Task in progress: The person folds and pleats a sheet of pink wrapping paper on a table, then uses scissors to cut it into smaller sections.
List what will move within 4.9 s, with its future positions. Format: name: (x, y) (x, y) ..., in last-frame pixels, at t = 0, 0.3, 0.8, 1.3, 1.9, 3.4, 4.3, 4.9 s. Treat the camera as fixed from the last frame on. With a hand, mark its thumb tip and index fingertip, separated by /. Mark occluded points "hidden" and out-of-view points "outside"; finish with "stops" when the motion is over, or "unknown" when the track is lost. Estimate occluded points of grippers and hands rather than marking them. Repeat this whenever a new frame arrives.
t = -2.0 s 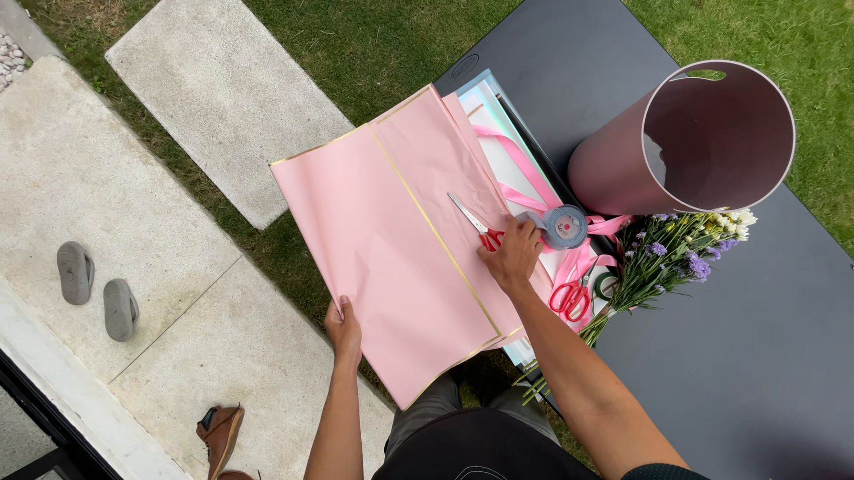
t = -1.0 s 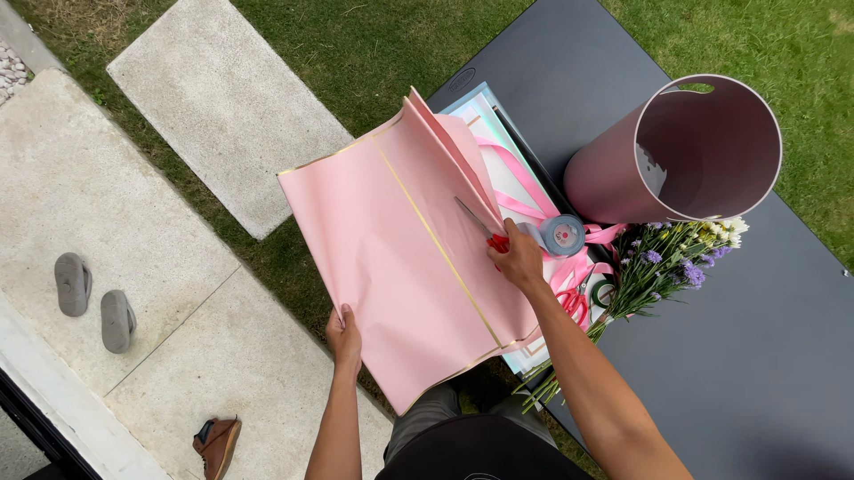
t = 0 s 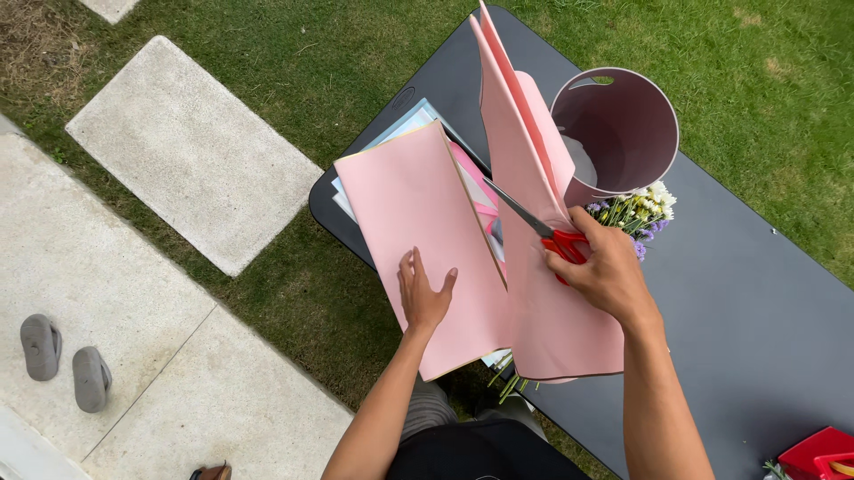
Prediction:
red-handled scissors: (546, 232) (536, 226) (505, 229) (437, 249) hidden (452, 243) stops
large gold-edged pink wrapping sheet: (540, 227) (511, 260) (412, 226) (320, 237) (411, 269) (700, 380) (704, 370) (713, 374)
folded gold-edged pink wrapping paper: (424, 243) (443, 239) stops
small pink paper sheet: hidden hidden hidden hidden hidden hidden (694, 357) (656, 322)
left hand: (456, 272)/(415, 250) (451, 242)/(474, 251) (381, 243)/(369, 237) (298, 274)/(289, 270) (367, 283)/(352, 278) (647, 361)/(649, 365) (603, 315)/(600, 302) (607, 303)/(608, 284)
right hand: (552, 258)/(566, 241) (537, 255)/(548, 229) (502, 250)/(504, 220) (436, 262)/(439, 250) (497, 297)/(502, 292) (700, 418)/(713, 415) (707, 414)/(707, 415) (683, 399)/(683, 403)

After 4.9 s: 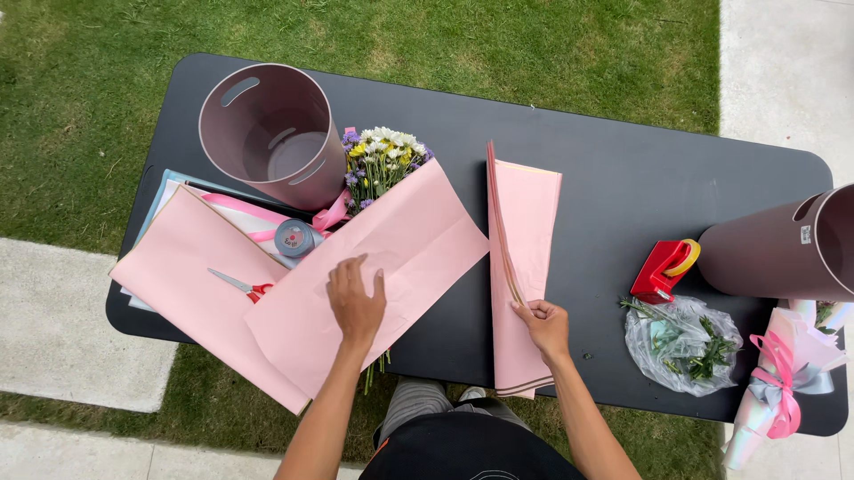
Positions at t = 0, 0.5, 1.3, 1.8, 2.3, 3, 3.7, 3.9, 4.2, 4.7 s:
large gold-edged pink wrapping sheet: (523, 271) (517, 284) (566, 271) (573, 279) (570, 277) (536, 277) stops
small pink paper sheet: (367, 280) (380, 293) (380, 293) (380, 293) (380, 293) (380, 293) (380, 293) (380, 293) (336, 312) (328, 330)
small pink paper sheet: hidden hidden (473, 263) (478, 265) (478, 265) (478, 265) (438, 244) (439, 249) (407, 265) (375, 279)
left hand: (377, 272)/(367, 257) (481, 300)/(488, 301) (446, 286)/(421, 267) (577, 311)/(558, 295) (570, 336)/(562, 290) (442, 290)/(441, 280) (414, 298)/(396, 292) (406, 290)/(405, 287) (341, 292)/(357, 275) (327, 277)/(324, 252)
right hand: (514, 305)/(519, 307) (517, 316)/(517, 320) (612, 318)/(614, 321) (555, 316)/(560, 317) (556, 304)/(558, 306) (641, 310)/(640, 313) (654, 338)/(657, 346) (658, 338)/(660, 347) (659, 340)/(661, 348) (627, 334)/(654, 332)

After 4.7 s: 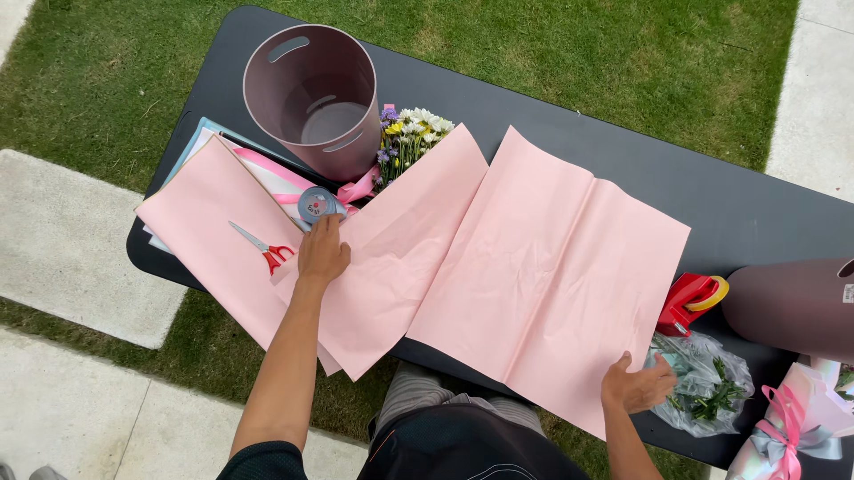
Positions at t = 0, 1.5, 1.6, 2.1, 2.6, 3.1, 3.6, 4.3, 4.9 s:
red-handled scissors: (267, 251) (267, 251) (267, 251) (267, 251) (268, 250) (333, 247) (296, 259) (283, 262) (283, 262)
small pink paper sheet: (334, 293) (214, 320) (205, 309) (151, 298) (94, 270) (209, 246) (233, 261) (241, 256) (241, 256)
small pink paper sheet: (387, 253) (214, 295) (206, 286) (177, 294) (144, 256) (236, 240) (255, 252) (254, 246) (242, 245)
left hand: (340, 245)/(340, 219) (160, 311)/(145, 297) (160, 313)/(139, 297) (139, 324)/(122, 302) (111, 258)/(88, 221) (180, 280)/(157, 267) (239, 301)/(209, 289) (272, 322)/(262, 305) (405, 356)/(408, 350)
right hand: (631, 353)/(660, 357) (252, 306)/(279, 278) (261, 287)/(276, 277) (291, 264)/(303, 256) (297, 257)/(305, 257) (348, 266)/(351, 268) (325, 274)/(329, 274) (347, 313)/(343, 310) (531, 382)/(533, 371)

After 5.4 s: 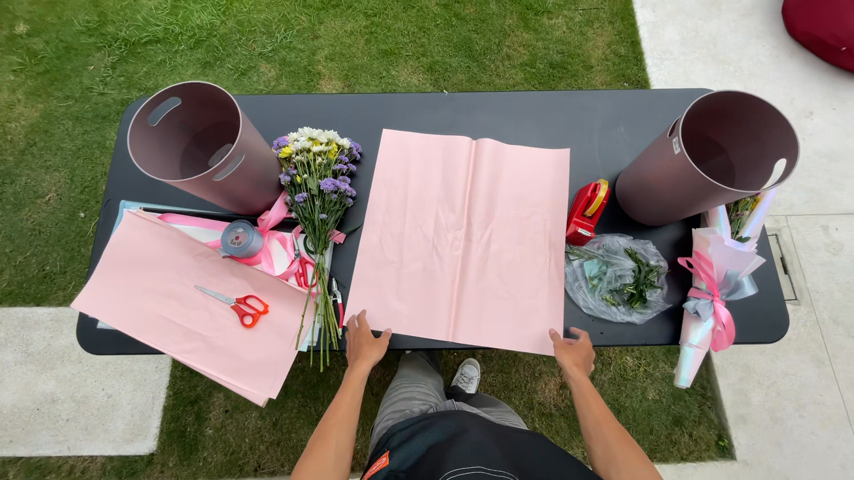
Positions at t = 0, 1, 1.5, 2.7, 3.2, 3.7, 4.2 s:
left hand: (389, 330)/(364, 311) (368, 318)/(359, 307) (368, 323)/(352, 304) (381, 318)/(361, 302) (378, 323)/(365, 302) (379, 328)/(362, 305) (373, 300)/(362, 289)
right hand: (552, 329)/(573, 330) (572, 316)/(574, 315) (557, 322)/(568, 322) (567, 307)/(576, 309) (550, 302)/(575, 305) (554, 291)/(561, 289) (556, 296)/(563, 292)

